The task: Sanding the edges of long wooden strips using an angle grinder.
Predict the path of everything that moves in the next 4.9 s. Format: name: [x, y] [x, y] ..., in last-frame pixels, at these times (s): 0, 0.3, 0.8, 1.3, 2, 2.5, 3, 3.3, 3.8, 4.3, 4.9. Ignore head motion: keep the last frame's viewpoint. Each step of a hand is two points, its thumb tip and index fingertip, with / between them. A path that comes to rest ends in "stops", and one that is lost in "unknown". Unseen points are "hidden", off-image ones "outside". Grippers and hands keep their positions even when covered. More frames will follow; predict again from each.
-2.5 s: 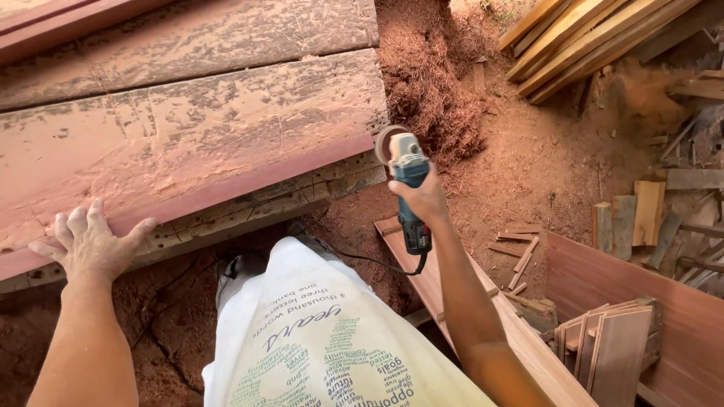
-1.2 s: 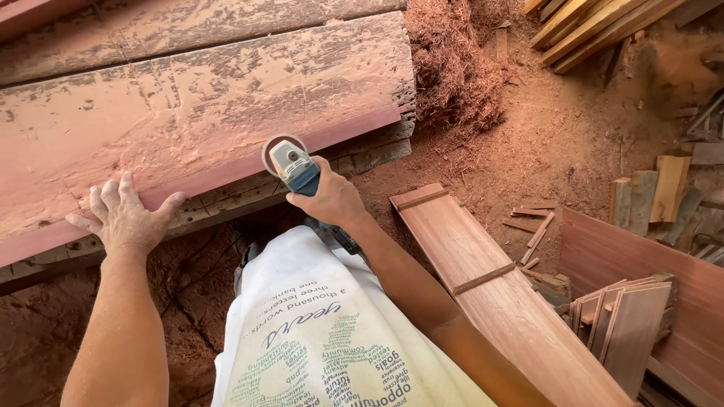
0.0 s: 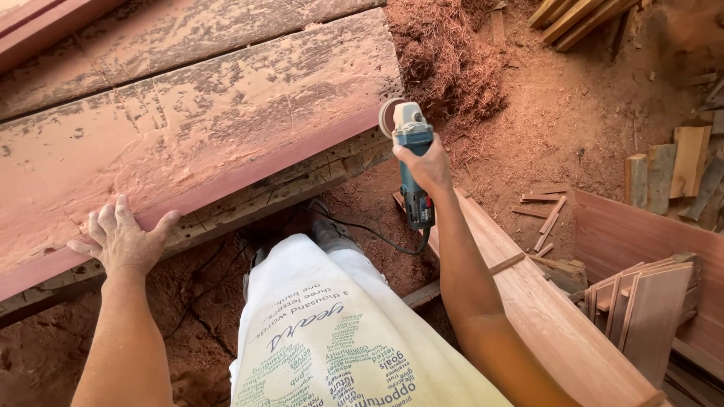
blue angle grinder: [414, 158] [392, 160] [398, 164] [432, 152] [371, 165] [329, 193] [452, 175] [454, 211] [452, 185] [444, 130] [365, 159]
long reddish wooden strip: [181, 203] [179, 203] [183, 203] [187, 198] [172, 208] [192, 209] [163, 212] [153, 209] [208, 178] [203, 180] [188, 186]
left hand: [179, 217]/[120, 196] [181, 215]/[122, 195] [179, 217]/[121, 198] [177, 219]/[117, 200] [188, 213]/[129, 194] [187, 220]/[131, 201] [154, 236]/[132, 209] [168, 217]/[164, 200] [207, 206]/[191, 191] [162, 217]/[99, 189] [165, 213]/[104, 186]
right hand: [398, 151]/[417, 138] [374, 161]/[399, 139] [380, 162]/[403, 143] [417, 143]/[431, 136] [349, 166]/[374, 139] [306, 202]/[335, 162] [440, 159]/[450, 150] [443, 198]/[450, 192] [436, 178]/[454, 162] [426, 122]/[446, 114] [342, 161]/[371, 130]

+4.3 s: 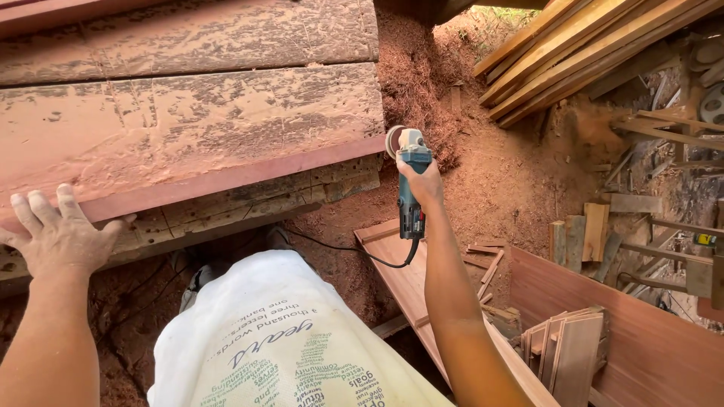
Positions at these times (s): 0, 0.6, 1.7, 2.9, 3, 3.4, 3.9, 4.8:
blue angle grinder: [413, 175] [344, 190] [268, 205] [397, 167] [400, 167] [431, 162] [410, 164] [339, 182]
long reddish wooden strip: [175, 191] [159, 194] [149, 193] [187, 180] stops
left hand: [122, 223]/[58, 184] [128, 218]/[65, 181] [139, 217]/[98, 180] [117, 223]/[77, 185] [117, 223]/[77, 185] [114, 221]/[76, 188] [117, 222]/[76, 187] [120, 225]/[77, 188]
right hand: [399, 166]/[416, 162] [324, 189]/[352, 165] [245, 212]/[281, 179] [382, 160]/[403, 153] [387, 158]/[407, 152] [424, 149]/[439, 154] [398, 154]/[416, 152] [323, 183]/[353, 163]

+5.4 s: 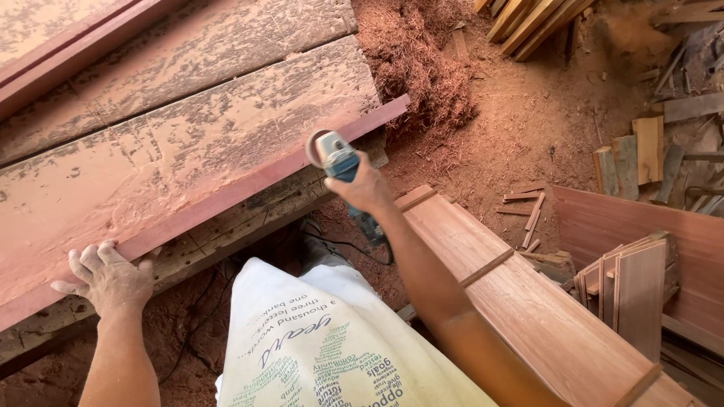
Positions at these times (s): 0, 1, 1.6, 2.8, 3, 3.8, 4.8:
blue angle grinder: [345, 175] [437, 138] [401, 159] [449, 137] [443, 144] [357, 184] [209, 262]
long reddish wooden strip: [204, 210] [207, 208] [207, 210] [219, 213] [218, 215] [188, 227] [116, 266]
left hand: [151, 265]/[110, 241] [151, 265]/[104, 244] [153, 268]/[109, 246] [159, 273]/[117, 252] [160, 275]/[119, 252] [162, 262]/[121, 244] [167, 260]/[125, 233]
right hand: [330, 183]/[356, 154] [423, 131]/[441, 122] [384, 157]/[404, 142] [434, 130]/[450, 124] [429, 139]/[440, 130] [336, 188]/[358, 163] [184, 280]/[217, 231]

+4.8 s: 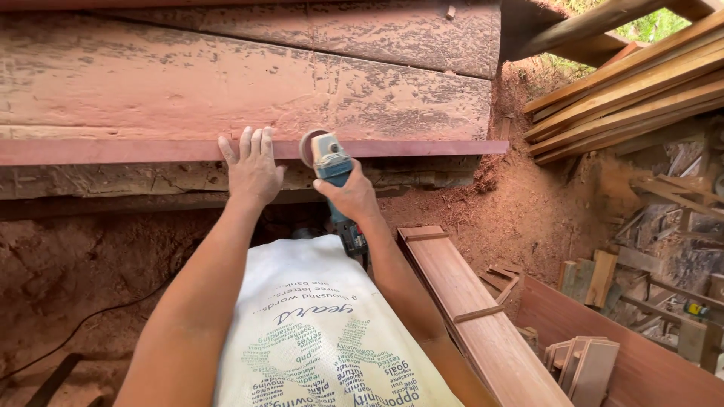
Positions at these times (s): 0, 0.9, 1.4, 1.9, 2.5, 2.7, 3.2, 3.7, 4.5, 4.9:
blue angle grinder: [336, 181] [381, 177] [458, 176] [459, 189] [427, 173] [410, 172] [363, 180] [289, 191] [371, 176] [408, 170]
long reddish wooden strip: [238, 150] [253, 151] [271, 151] [314, 157] [308, 150] [306, 149] [320, 151] [329, 152] [356, 146] [369, 145]
left hand: [279, 167]/[263, 126] [188, 172]/[157, 138] [186, 175]/[159, 145] [279, 176]/[253, 141] [188, 181]/[168, 151] [196, 179]/[171, 149] [224, 177]/[197, 148] stops
right hand: [318, 184]/[348, 161] [364, 171]/[387, 160] [446, 168]/[459, 164] [451, 177]/[458, 170] [414, 165]/[430, 159] [394, 165]/[412, 157] [344, 178]/[367, 164] [269, 200]/[302, 165] [355, 177]/[380, 158] [396, 169]/[416, 154]

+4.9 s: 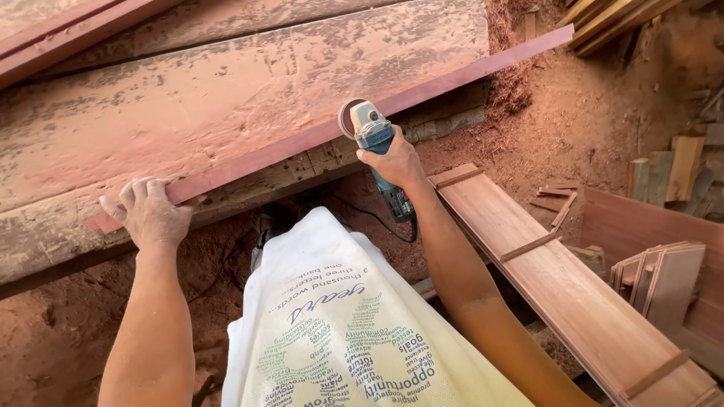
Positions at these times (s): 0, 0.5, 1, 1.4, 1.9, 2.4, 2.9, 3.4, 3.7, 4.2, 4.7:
blue angle grinder: [378, 149] [442, 127] [432, 135] [372, 152] [317, 184] [316, 183] [388, 157] [441, 139] [399, 161] [327, 180] [261, 202]
long reddish wooden strip: [337, 128] [341, 123] [342, 129] [342, 126] [336, 131] [335, 135] [336, 136] [336, 138] [324, 143] [303, 145] [273, 151]
left hand: [193, 206]/[161, 187] [191, 207]/[161, 186] [194, 208]/[162, 184] [191, 210]/[162, 185] [197, 211]/[167, 186] [198, 215]/[166, 188] [198, 216]/[168, 192] [199, 217]/[169, 194] [173, 231]/[134, 202] [124, 241]/[104, 222] [128, 237]/[105, 218]
right hand: [361, 153]/[385, 127] [428, 126]/[447, 112] [418, 136]/[436, 122] [356, 157]/[381, 129] [299, 194]/[330, 156] [296, 192]/[328, 157] [369, 160]/[393, 141] [428, 127]/[445, 122] [384, 154]/[397, 140] [305, 179]/[330, 162] [234, 206]/[266, 178]

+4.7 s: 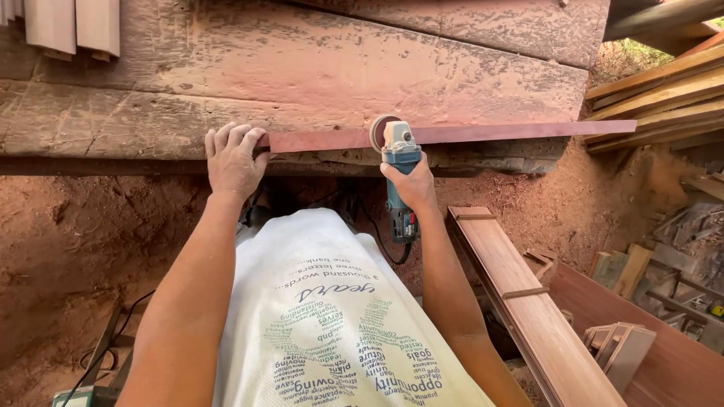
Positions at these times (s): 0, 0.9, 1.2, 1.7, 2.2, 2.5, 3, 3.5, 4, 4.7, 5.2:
blue angle grinder: [402, 171] [328, 178] [372, 176] [411, 174] [481, 172] [457, 176] [403, 176] [349, 177] [320, 178] [352, 180] [346, 181]
long reddish wooden strip: [430, 135] [431, 132] [435, 134] [454, 133] [462, 136] [460, 138] [439, 133] [440, 130] [432, 127] [437, 127] [439, 131]
left hand: [267, 156]/[260, 132] [266, 150]/[263, 130] [265, 148]/[265, 131] [267, 147]/[266, 132] [262, 149]/[266, 133] [268, 152]/[264, 135] [266, 152]/[263, 134] [268, 147]/[271, 131] [269, 148]/[271, 130] [268, 147]/[270, 132] [272, 152]/[274, 135]
right hand: [384, 166]/[408, 154] [309, 183]/[340, 153] [353, 176]/[382, 155] [395, 171]/[421, 155] [471, 162]/[486, 158] [444, 172]/[458, 165] [387, 170]/[410, 159] [329, 175]/[363, 154] [298, 179]/[334, 154] [333, 180]/[366, 164] [326, 176]/[359, 161]

